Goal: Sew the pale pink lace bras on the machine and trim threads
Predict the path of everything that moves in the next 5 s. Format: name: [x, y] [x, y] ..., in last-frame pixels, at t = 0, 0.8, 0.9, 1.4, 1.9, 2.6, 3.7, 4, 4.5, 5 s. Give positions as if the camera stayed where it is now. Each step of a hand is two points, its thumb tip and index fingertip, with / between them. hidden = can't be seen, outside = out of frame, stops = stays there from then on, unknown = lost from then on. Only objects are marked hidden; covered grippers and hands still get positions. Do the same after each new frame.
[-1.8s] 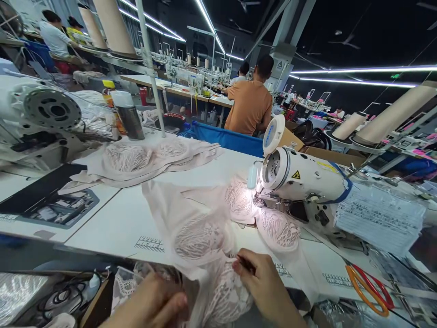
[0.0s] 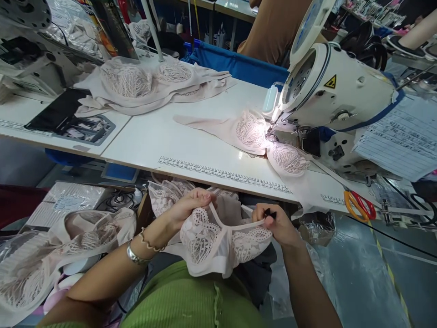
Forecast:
pale pink lace bra: [227, 242] [229, 246] [229, 246] [230, 245] [246, 246] [239, 227] [235, 217] [231, 217] [252, 242] [254, 233]
small black thread snips: [270, 214] [262, 213] [263, 213] [265, 217] [278, 234] [266, 222] [284, 223] [283, 219] [281, 223] [279, 228]
left hand: [216, 197]/[197, 209] [218, 202]/[206, 219] [219, 202]/[202, 218] [220, 201]/[199, 214] [252, 190]/[242, 193] [239, 216]/[239, 219] [218, 198]/[216, 199] [220, 200]/[215, 201] [252, 230]/[244, 236] [247, 215]/[238, 228]
right hand: [266, 219]/[263, 228] [246, 216]/[254, 227] [247, 216]/[254, 227] [248, 221]/[255, 230] [262, 246]/[263, 250] [254, 222]/[245, 222] [267, 211]/[272, 217] [268, 211]/[269, 218] [249, 226]/[254, 228] [261, 225]/[265, 226]

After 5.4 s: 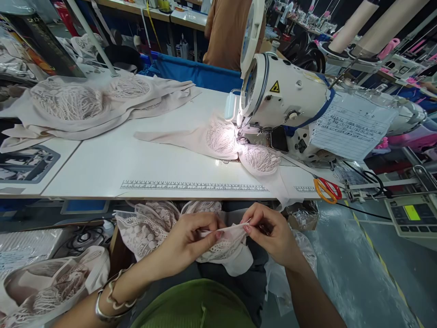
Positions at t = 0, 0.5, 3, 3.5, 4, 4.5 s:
pale pink lace bra: [227, 248] [232, 251] [187, 227] [202, 209] stops
small black thread snips: [264, 228] [256, 232] [232, 223] [281, 141] [270, 148] [257, 153]
left hand: [222, 231]/[209, 245] [237, 230]/[234, 235] unknown
right hand: [245, 224]/[254, 232] [236, 229]/[241, 226] [231, 225]/[234, 228] [285, 148]/[273, 139] [258, 148]/[257, 142] [257, 153]/[249, 149]

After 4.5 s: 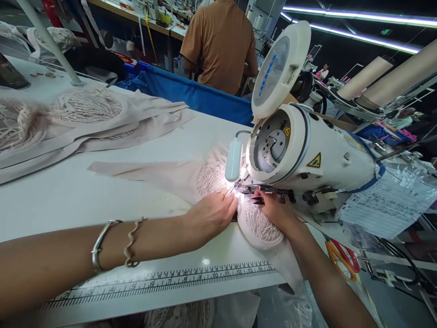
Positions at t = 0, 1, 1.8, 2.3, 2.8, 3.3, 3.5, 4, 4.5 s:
pale pink lace bra: [237, 202] [234, 199] [232, 197] [230, 195] [229, 189] [224, 182] [224, 183] [225, 178] [223, 178]
small black thread snips: [258, 200] [254, 194] [247, 210] [247, 208] [250, 217] [245, 216] [251, 217] [252, 221] [253, 223]
left hand: [221, 206]/[227, 211] [235, 215]/[230, 203] [223, 200]/[234, 196] [234, 208]/[242, 209] [231, 205]/[238, 209] [228, 206]/[236, 212] [228, 210]/[234, 209] [227, 203]/[227, 210] [229, 211]/[226, 198]
right hand: [259, 200]/[249, 193] [249, 197]/[247, 196] [260, 207]/[239, 196] [258, 206]/[237, 197] [254, 203]/[240, 208] [254, 204]/[238, 203] [255, 204]/[239, 207] [252, 206]/[238, 207] [254, 207]/[240, 212]

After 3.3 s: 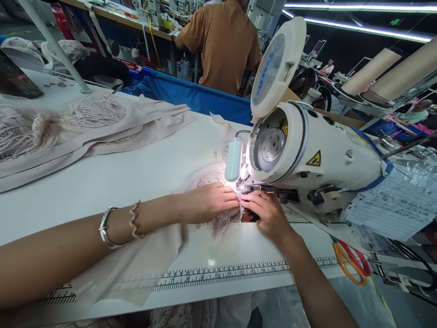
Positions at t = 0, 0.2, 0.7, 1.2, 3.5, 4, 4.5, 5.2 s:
pale pink lace bra: [225, 182] [226, 183] [226, 178] [224, 178] [209, 157] stops
pale pink lace bra: [55, 126] [55, 126] [55, 126] [55, 126] hidden hidden [174, 311] [215, 269]
small black thread snips: [247, 216] [253, 218] [254, 221] [255, 223] [264, 250] [266, 267] outside [240, 257]
left hand: [230, 206]/[238, 212] [230, 211]/[236, 209] [229, 203]/[229, 211] [231, 212]/[228, 199] unknown
right hand: [257, 204]/[239, 204] [257, 204]/[241, 207] [254, 206]/[240, 207] [257, 207]/[242, 212] [261, 234]/[247, 236] [258, 249]/[246, 249] outside [226, 248]/[230, 269]

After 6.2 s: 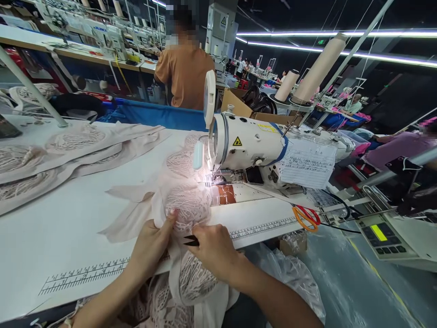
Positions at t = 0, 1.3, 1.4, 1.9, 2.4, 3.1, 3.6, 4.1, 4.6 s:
pale pink lace bra: [188, 235] [221, 223] [222, 222] [222, 220] [221, 220] [223, 221] [223, 220] [217, 216] [213, 216]
small black thread snips: [193, 241] [225, 195] [224, 198] [217, 199] [216, 201] [217, 201] [222, 197] [218, 192] [229, 222]
right hand: [189, 244]/[194, 248] [221, 193]/[223, 196] [222, 195]/[223, 197] [221, 192]/[214, 187] [222, 194]/[215, 188] [224, 196]/[214, 187] [226, 197]/[215, 190] [222, 191]/[214, 190] [224, 212]/[229, 221]

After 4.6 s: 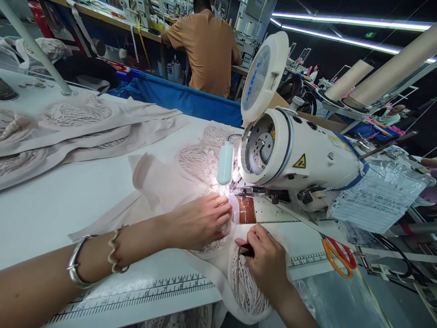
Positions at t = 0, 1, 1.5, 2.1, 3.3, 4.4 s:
pale pink lace bra: [201, 155] [201, 155] [201, 155] [201, 155] [201, 155] [150, 128]
pale pink lace bra: [229, 239] [233, 224] [234, 219] [235, 218] [235, 210] [235, 208]
small black thread snips: [247, 250] [244, 216] [246, 213] [254, 227] [249, 215] [213, 252]
left hand: [228, 230]/[226, 226] [230, 225]/[228, 219] [231, 229]/[230, 209] [231, 226]/[230, 208] [231, 217]/[229, 206] [82, 47]/[139, 66]
right hand: [243, 235]/[247, 247] [250, 216]/[233, 197] [250, 209]/[231, 199] [260, 221]/[243, 210] [256, 212]/[235, 201] [198, 243]/[192, 268]

